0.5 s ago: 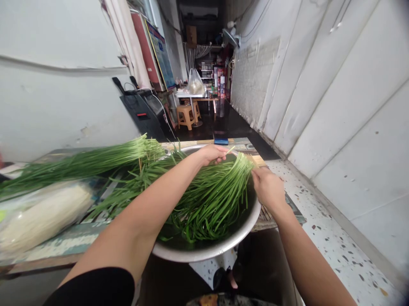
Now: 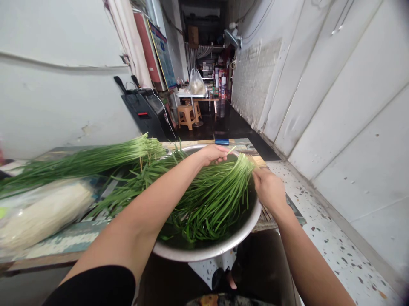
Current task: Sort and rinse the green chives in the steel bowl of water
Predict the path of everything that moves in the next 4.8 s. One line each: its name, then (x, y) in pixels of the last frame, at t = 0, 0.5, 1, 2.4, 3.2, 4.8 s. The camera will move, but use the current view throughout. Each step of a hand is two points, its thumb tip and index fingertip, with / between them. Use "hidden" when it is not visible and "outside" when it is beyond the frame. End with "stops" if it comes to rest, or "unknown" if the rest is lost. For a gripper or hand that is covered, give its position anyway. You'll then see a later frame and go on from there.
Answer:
bunch of wet green chives: (219, 195) (220, 193) (221, 194) (221, 193) (221, 193) (232, 165)
left hand: (228, 155)/(233, 154) (234, 160)/(239, 162) (224, 166)/(227, 167) (230, 152)/(233, 153) (230, 152)/(233, 153) (215, 143)/(216, 149)
right hand: (255, 173)/(253, 178) (256, 173)/(254, 179) (255, 173)/(254, 180) (256, 173)/(254, 179) (256, 173)/(254, 180) (270, 130)/(265, 131)

